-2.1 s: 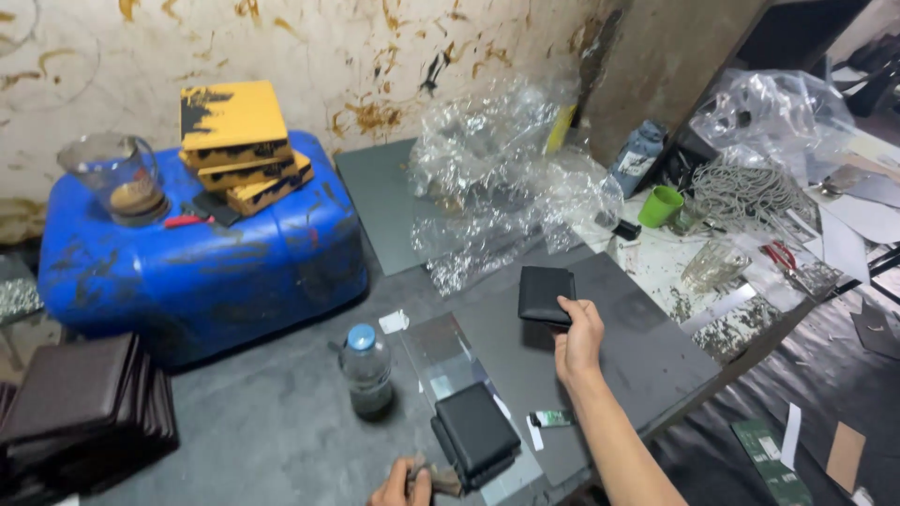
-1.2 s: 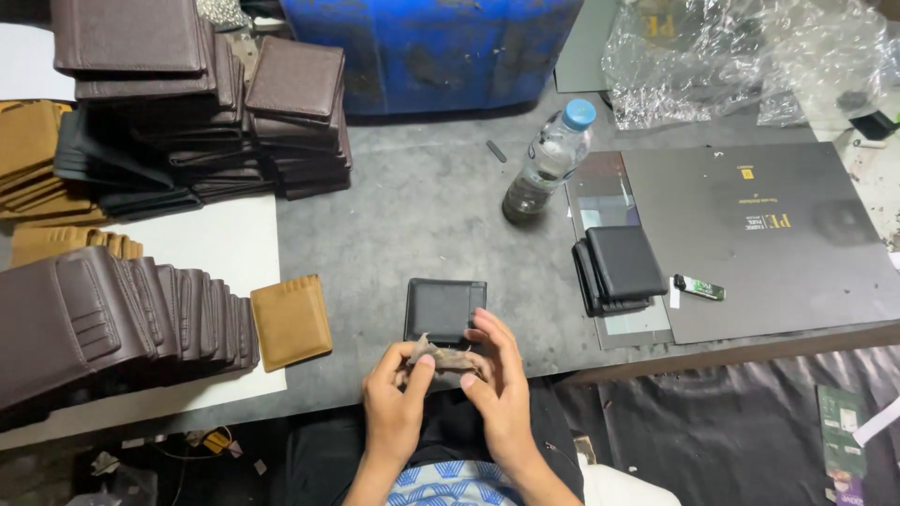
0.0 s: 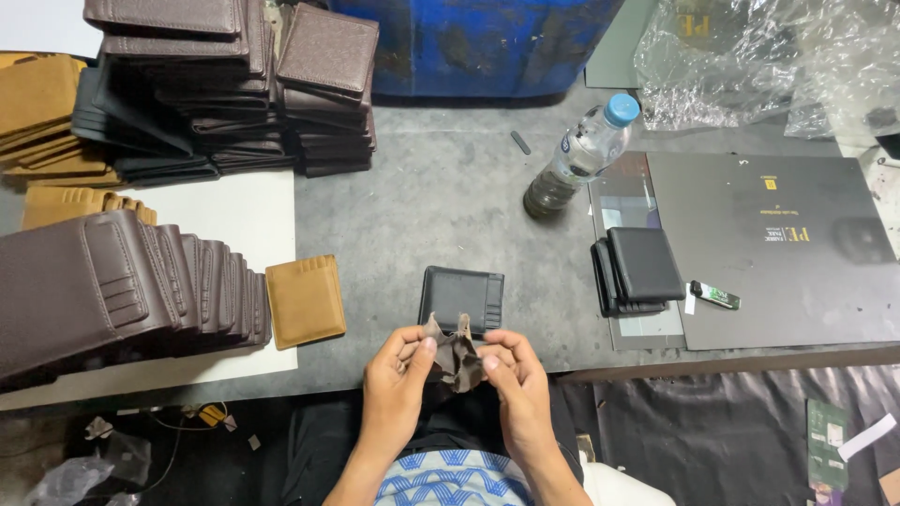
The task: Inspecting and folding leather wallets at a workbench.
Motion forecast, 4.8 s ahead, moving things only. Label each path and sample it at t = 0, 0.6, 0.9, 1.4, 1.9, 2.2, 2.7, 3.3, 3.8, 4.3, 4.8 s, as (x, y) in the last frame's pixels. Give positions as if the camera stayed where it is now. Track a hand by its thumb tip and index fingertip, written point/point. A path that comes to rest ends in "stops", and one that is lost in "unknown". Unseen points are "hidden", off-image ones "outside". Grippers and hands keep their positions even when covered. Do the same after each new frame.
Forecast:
small gray-brown rag: (456, 357) (467, 359) (461, 352) (464, 378) (456, 369) (463, 394) (456, 384) (462, 379) (461, 377) (463, 380) (464, 389)
left hand: (430, 343)/(439, 336) (465, 378)/(459, 324) (433, 351)/(437, 335) (464, 376)/(432, 398) (453, 379)/(450, 366) (428, 384)/(456, 383) (451, 375)/(455, 371) (456, 374)/(453, 349) (447, 371)/(449, 362) (455, 372)/(463, 354) (455, 371)/(457, 365)
right hand: (486, 358)/(484, 337) (489, 349)/(484, 375) (484, 352)/(482, 368) (484, 369)/(493, 381) (464, 371)/(459, 366) (472, 378)/(463, 371) (477, 377)/(471, 384) (477, 369)/(473, 368) (469, 371)/(465, 376) (469, 370)/(477, 360) (468, 364)/(470, 384)

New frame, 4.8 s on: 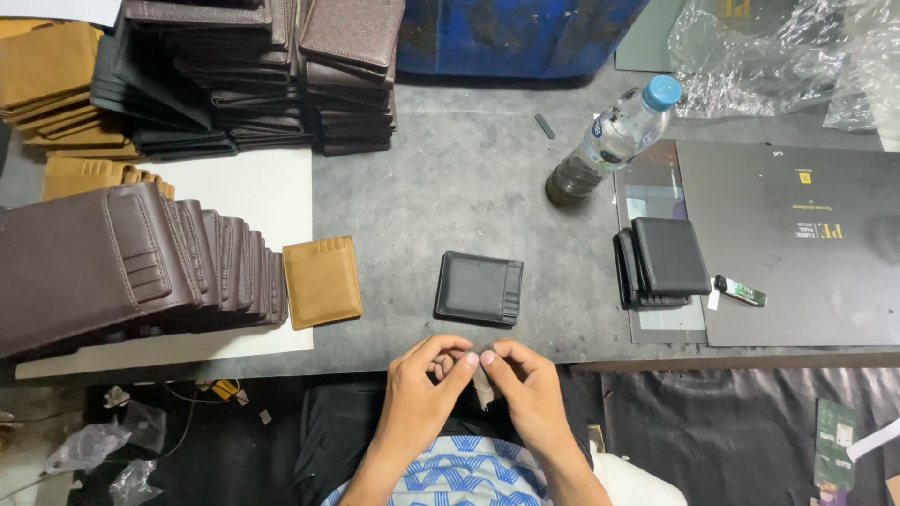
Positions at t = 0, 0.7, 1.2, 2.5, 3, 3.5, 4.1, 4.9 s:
small gray-brown rag: (480, 377) (511, 324) (565, 307) (602, 295) (599, 311) (595, 317) (596, 308) (591, 305)
plastic bottle with blue cap: (612, 142) (612, 142) (612, 142) (544, 216) (561, 223) (562, 228) (551, 223) (582, 128)
left hand: (471, 359)/(472, 352) (492, 317)/(494, 324) (547, 283)/(553, 282) (528, 241)/(588, 218) (570, 227)/(603, 235) (576, 234)/(606, 246) (555, 231)/(594, 238) (605, 161)/(582, 94)
right hand: (484, 352)/(486, 372) (512, 326)/(492, 309) (567, 308)/(554, 296) (600, 294)/(586, 286) (597, 308)/(585, 298) stops

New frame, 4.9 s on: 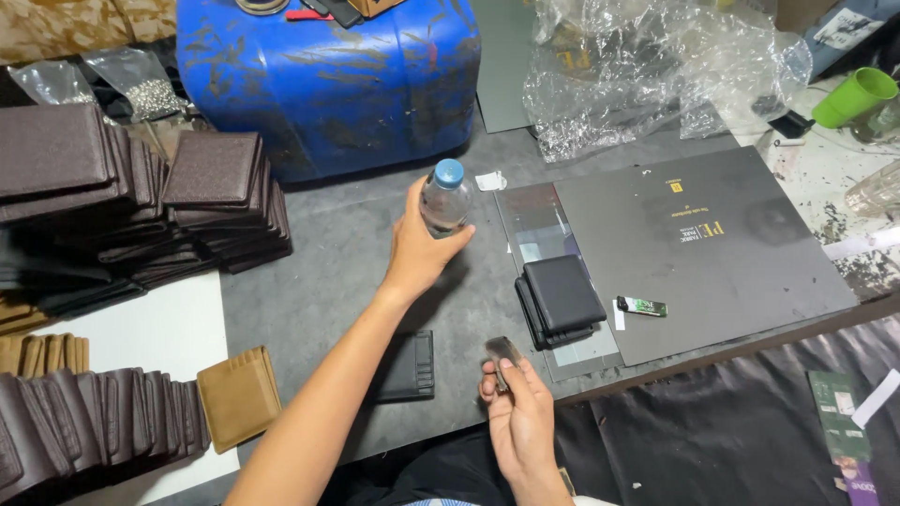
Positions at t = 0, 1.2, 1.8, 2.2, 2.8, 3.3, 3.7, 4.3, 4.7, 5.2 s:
black leather wallet: (404, 367) (409, 364) (401, 387) (398, 348) (421, 364) (420, 384) (402, 362) (400, 367) (425, 341) (405, 349)
small gray-brown rag: (502, 357) (461, 376) (458, 376) (473, 363) (434, 318) (422, 324) (408, 315) (388, 329) stops
left hand: (471, 229)/(438, 177) (430, 397)/(422, 346) (437, 357)/(421, 355) (378, 340)/(370, 352) (416, 371)/(416, 362) (399, 366)/(402, 371) (388, 364)/(385, 375) (383, 370)/(383, 374) (385, 369)/(391, 376) (371, 370)/(373, 381)
right hand: (503, 362)/(498, 354) (466, 382)/(456, 369) (462, 380)/(449, 373) (481, 369)/(471, 355) (441, 324)/(432, 311) (428, 329)/(415, 321) (429, 329)/(413, 311) (403, 329)/(384, 322) (387, 347)/(373, 340) (395, 341)/(382, 338)

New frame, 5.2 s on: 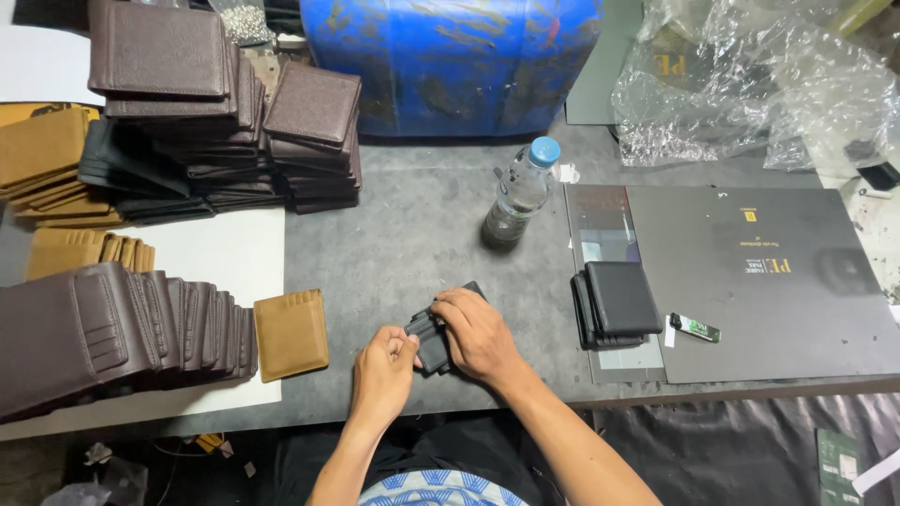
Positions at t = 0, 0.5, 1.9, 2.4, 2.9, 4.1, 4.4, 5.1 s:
small gray-brown rag: (441, 304) (444, 306) (489, 331) (473, 345) (481, 324) (431, 320) (422, 330) (500, 343)
black card holder insert: (426, 337) (332, 325) (376, 286) stops
left hand: (412, 337)/(412, 348) (299, 336)/(299, 346) (453, 382)/(420, 320) stops
right hand: (447, 314)/(435, 308) (461, 310)/(443, 298) (504, 342)/(495, 325) (466, 377)/(462, 352) (495, 334)/(483, 311) (438, 337)/(427, 314) (433, 340)/(422, 322) (514, 355)/(504, 329)

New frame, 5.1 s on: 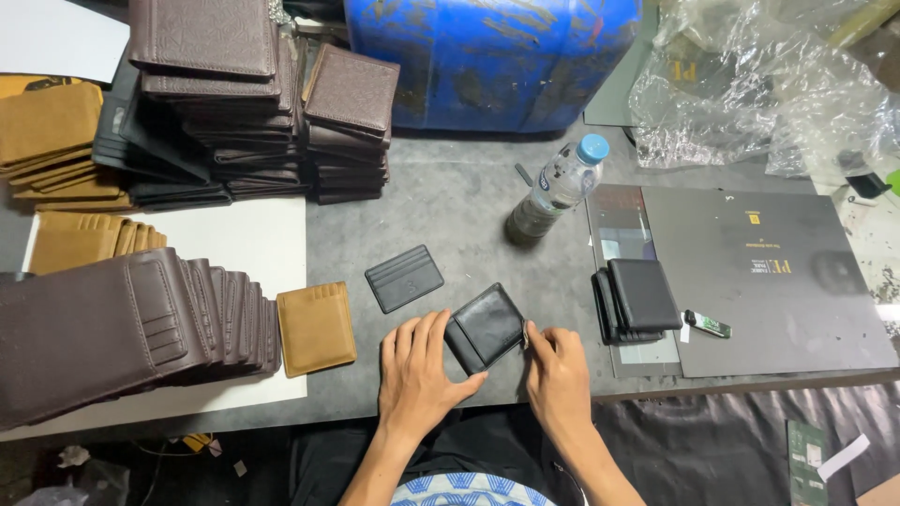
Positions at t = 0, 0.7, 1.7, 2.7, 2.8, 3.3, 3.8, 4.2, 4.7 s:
small gray-brown rag: (525, 336) (482, 355) (460, 317) (546, 360) (551, 362) (566, 359) (517, 311) (518, 314) (523, 300)
left hand: (485, 372)/(445, 313) (479, 376)/(448, 314) (482, 373)/(448, 313) (515, 381)/(462, 332) (477, 360)/(464, 326) (498, 366)/(505, 291) (500, 370)/(485, 294) (502, 372)/(491, 300) (498, 371)/(491, 300)
right hand: (538, 348)/(530, 322) (497, 369)/(483, 348) (466, 334)/(460, 314) (549, 372)/(538, 352) (554, 373)/(544, 355) (567, 366)/(558, 350) (527, 324)/(515, 308) (533, 327)/(515, 316) (530, 317)/(520, 307)

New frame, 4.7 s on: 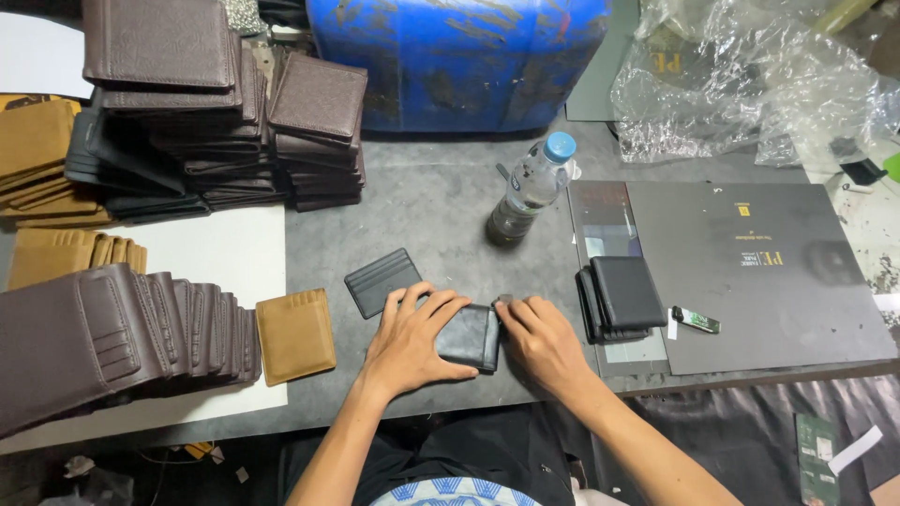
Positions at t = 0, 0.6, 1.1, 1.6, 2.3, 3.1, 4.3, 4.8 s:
black leather wallet: (461, 336) (463, 333) (459, 328) (463, 329) (460, 329) (476, 386) (459, 399) (438, 381)
small gray-brown rag: (502, 302) (488, 370) (493, 359) (494, 336) (488, 374) (498, 350) (471, 381) (480, 343)
left hand: (476, 376)/(467, 304) (473, 373)/(465, 303) (474, 368)/(460, 297) (478, 369)/(463, 297) (476, 366)/(460, 296) (492, 423)/(489, 340) (450, 406)/(485, 378) (401, 360)/(459, 343)
right hand: (509, 320)/(499, 310) (497, 384)/(484, 375) (508, 366)/(499, 352) (509, 345)/(491, 339) (507, 383)/(487, 371) (515, 378)/(501, 350) (487, 398)/(476, 378) (492, 358)/(483, 334)

